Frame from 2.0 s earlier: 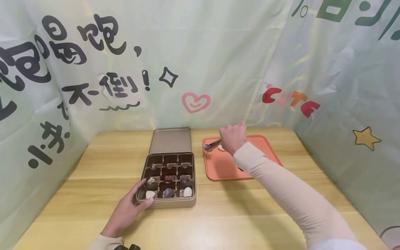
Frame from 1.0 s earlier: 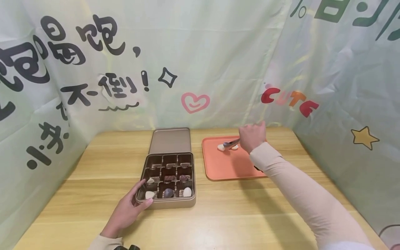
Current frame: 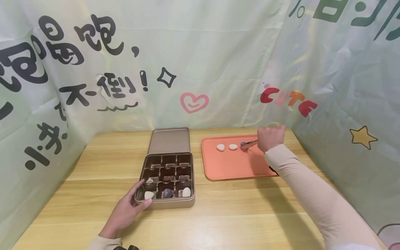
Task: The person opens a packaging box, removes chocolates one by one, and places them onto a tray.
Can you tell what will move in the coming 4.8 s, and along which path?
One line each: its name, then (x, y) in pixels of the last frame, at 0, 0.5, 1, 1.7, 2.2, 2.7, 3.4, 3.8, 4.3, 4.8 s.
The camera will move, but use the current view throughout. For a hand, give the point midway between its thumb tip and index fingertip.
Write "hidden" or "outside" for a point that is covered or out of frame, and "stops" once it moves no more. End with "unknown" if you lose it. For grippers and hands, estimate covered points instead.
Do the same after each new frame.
metal tongs: (251, 143) (253, 138) (233, 141) (207, 146) (188, 151) (175, 159) (163, 167) (157, 172) (155, 175) (155, 174)
right hand: (268, 141) (269, 141) (247, 145) (220, 147) (201, 151) (188, 157) (177, 163) (169, 166) stops

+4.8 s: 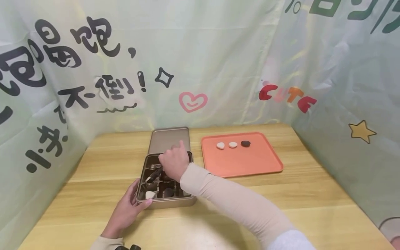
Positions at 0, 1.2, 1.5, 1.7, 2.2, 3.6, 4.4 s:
metal tongs: (155, 174) (175, 162) (184, 156) (190, 154) (207, 150) (253, 145) (268, 143)
round white chocolate: (149, 181) (160, 168) (168, 162) (174, 159) (192, 154) (237, 143) (253, 141)
right hand: (169, 165) (190, 161) (199, 158) (205, 156) (220, 152) (266, 151) (282, 150)

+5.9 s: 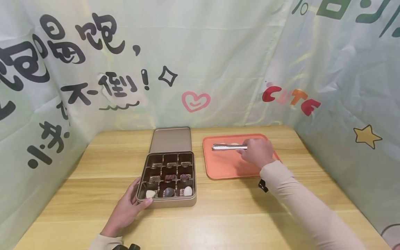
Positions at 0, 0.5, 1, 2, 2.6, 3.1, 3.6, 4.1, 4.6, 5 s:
metal tongs: (229, 147) (206, 155) (191, 162) (179, 169) (175, 171) (173, 172) (175, 168) (175, 165) (179, 158) (185, 154)
brown rectangular chocolate: (169, 178) (169, 178) (169, 178) (169, 178) (169, 178) (169, 178) (168, 177) (166, 176) (168, 170) (170, 166)
right hand: (244, 150) (219, 155) (206, 163) (194, 166) (190, 162) (189, 164) (192, 160) (192, 160) (195, 156) (202, 153)

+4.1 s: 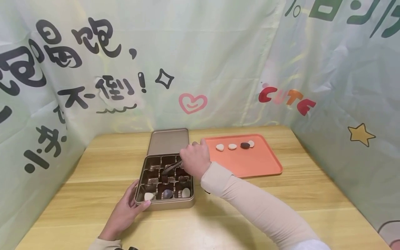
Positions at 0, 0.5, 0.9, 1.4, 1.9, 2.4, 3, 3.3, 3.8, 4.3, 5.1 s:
metal tongs: (173, 167) (177, 159) (182, 156) (193, 149) (207, 148) (220, 146) (231, 149) (232, 145) (225, 146) (215, 151) (196, 164)
brown rectangular chocolate: (164, 178) (166, 171) (168, 168) (178, 159) (190, 156) (204, 152) (215, 155) (216, 158) stops
right hand: (189, 162) (192, 157) (199, 154) (208, 151) (224, 151) (236, 151) (247, 152) (248, 152) (240, 153) (229, 156) (211, 164)

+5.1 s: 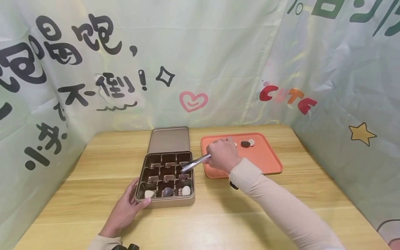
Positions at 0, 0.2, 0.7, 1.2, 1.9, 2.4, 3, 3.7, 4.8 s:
metal tongs: (197, 162) (194, 166) (187, 171) (187, 169) (189, 163) (198, 153) (218, 147) (233, 147) (220, 147)
brown heart-shaped chocolate: (182, 177) (182, 177) (182, 177) (182, 176) (181, 172) (189, 162) (208, 154) (224, 153) (228, 157)
right hand: (211, 162) (208, 163) (201, 161) (204, 157) (205, 158) (214, 152) (233, 149) (249, 148) (234, 151)

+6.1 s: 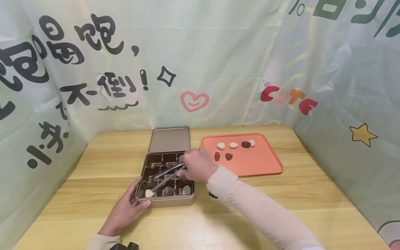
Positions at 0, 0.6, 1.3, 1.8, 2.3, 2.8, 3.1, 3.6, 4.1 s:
metal tongs: (169, 175) (159, 183) (153, 185) (159, 181) (165, 179) (180, 172) (190, 170) (205, 171) (218, 166)
white heart-shaped chocolate: (149, 193) (149, 193) (148, 191) (147, 188) (150, 182) (161, 173) (171, 170) (187, 169) (200, 161)
right hand: (181, 170) (173, 175) (168, 176) (175, 180) (183, 179) (196, 174) (205, 174) (219, 177) (233, 173)

